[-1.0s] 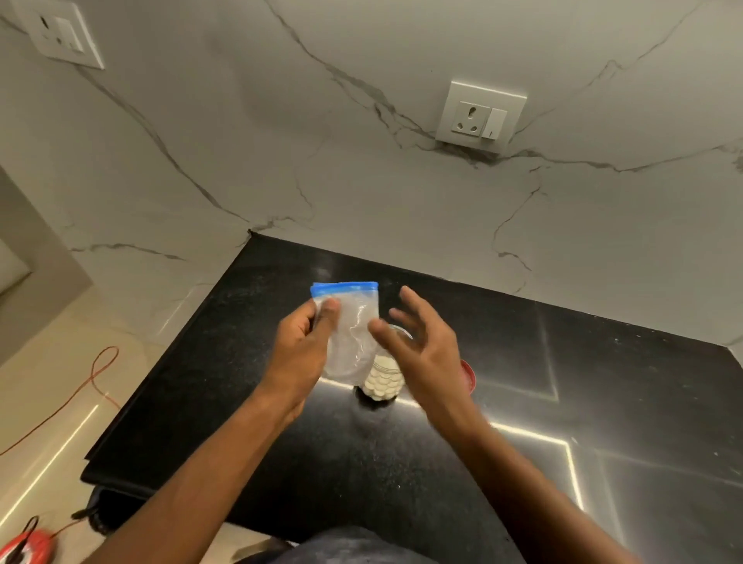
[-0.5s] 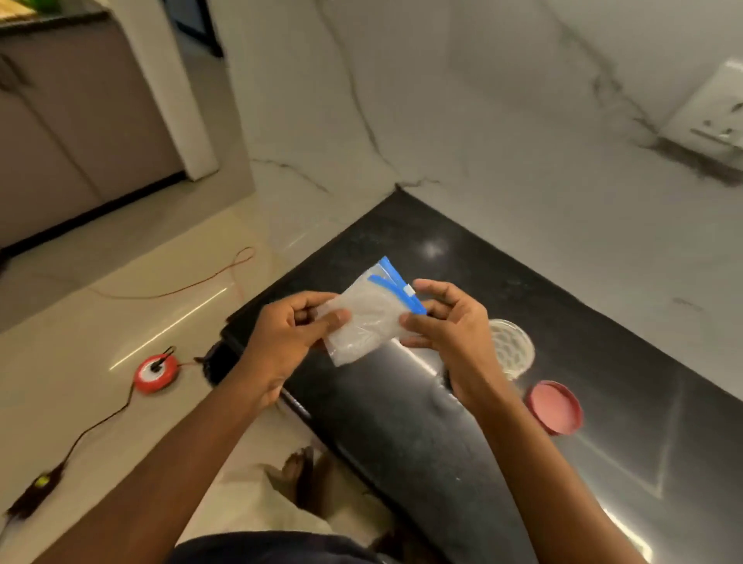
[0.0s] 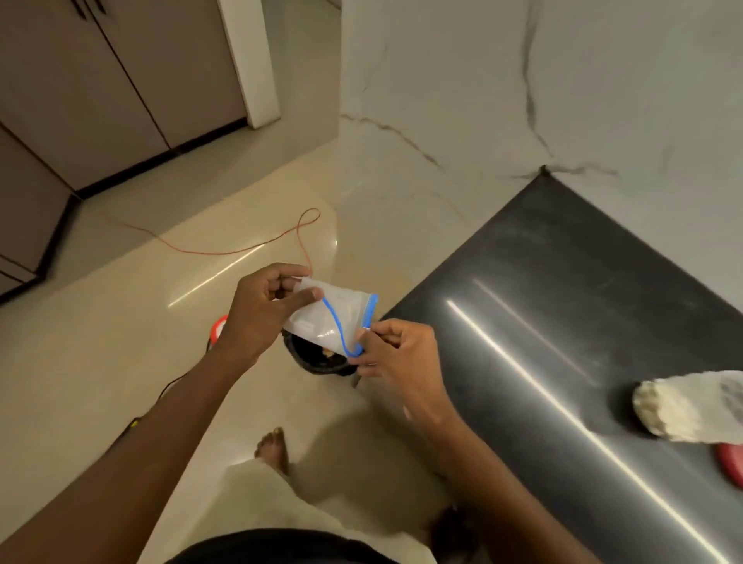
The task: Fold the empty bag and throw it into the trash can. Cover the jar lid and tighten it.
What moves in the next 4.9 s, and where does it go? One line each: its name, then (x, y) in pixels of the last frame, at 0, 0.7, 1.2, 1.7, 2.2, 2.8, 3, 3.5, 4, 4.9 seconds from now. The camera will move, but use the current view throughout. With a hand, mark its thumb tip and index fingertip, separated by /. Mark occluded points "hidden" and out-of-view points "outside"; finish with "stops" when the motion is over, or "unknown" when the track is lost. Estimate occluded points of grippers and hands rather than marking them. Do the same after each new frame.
clear zip bag with blue seal: (333, 316) (304, 320) (319, 338) (289, 325) hidden hidden hidden hidden hidden hidden
clear textured jar with white contents: (694, 407) (694, 407) (694, 407) (694, 407) (694, 407) (694, 407) (685, 400) (691, 407) (672, 412) (666, 409)
red jar lid: (733, 463) (733, 463) (733, 463) (733, 463) (733, 463) (733, 463) (708, 446) outside (681, 383) (663, 386)
left hand: (322, 291)/(311, 273) (295, 302)/(289, 296) (305, 336)/(304, 333) (270, 331)/(274, 324) (369, 329)/(377, 320) (667, 462)/(655, 378) (707, 465)/(690, 378) (730, 469)/(697, 392) (727, 462)/(696, 388) (712, 458)/(696, 367)
right hand: (364, 334)/(358, 339) (315, 337)/(310, 333) (325, 354)/(328, 353) (313, 327)/(312, 318) (419, 358)/(419, 353) (742, 496)/outside (718, 483)/outside outside (715, 429)/outside (726, 432)/(705, 361)

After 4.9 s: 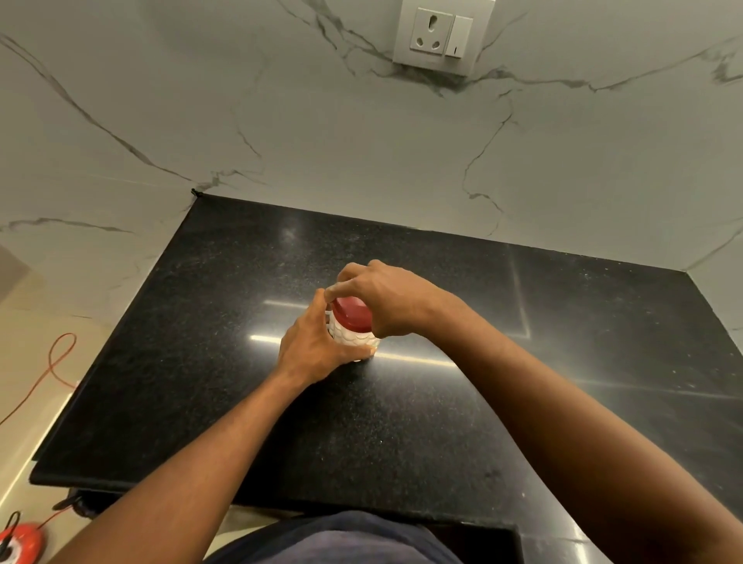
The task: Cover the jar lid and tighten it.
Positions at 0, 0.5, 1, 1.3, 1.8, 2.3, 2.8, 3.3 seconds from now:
clear textured jar with white contents: (353, 331) (356, 333) (357, 332) (352, 333) (353, 332) (347, 332) (352, 330) (348, 279)
red jar lid: (354, 312) (357, 310) (358, 310) (354, 311) (357, 311) (354, 307) (358, 306) (348, 253)
left hand: (377, 351)/(342, 289) (376, 351)/(344, 306) (378, 351)/(342, 304) (378, 351)/(341, 304) (378, 351)/(340, 306) (375, 351)/(342, 301) (379, 352)/(344, 309) (349, 299)/(334, 248)
right hand: (367, 329)/(325, 287) (318, 298)/(376, 292) (323, 293)/(369, 286) (358, 331)/(326, 292) (364, 338)/(327, 292) (346, 333)/(329, 285) (340, 329)/(351, 275) (338, 284)/(367, 247)

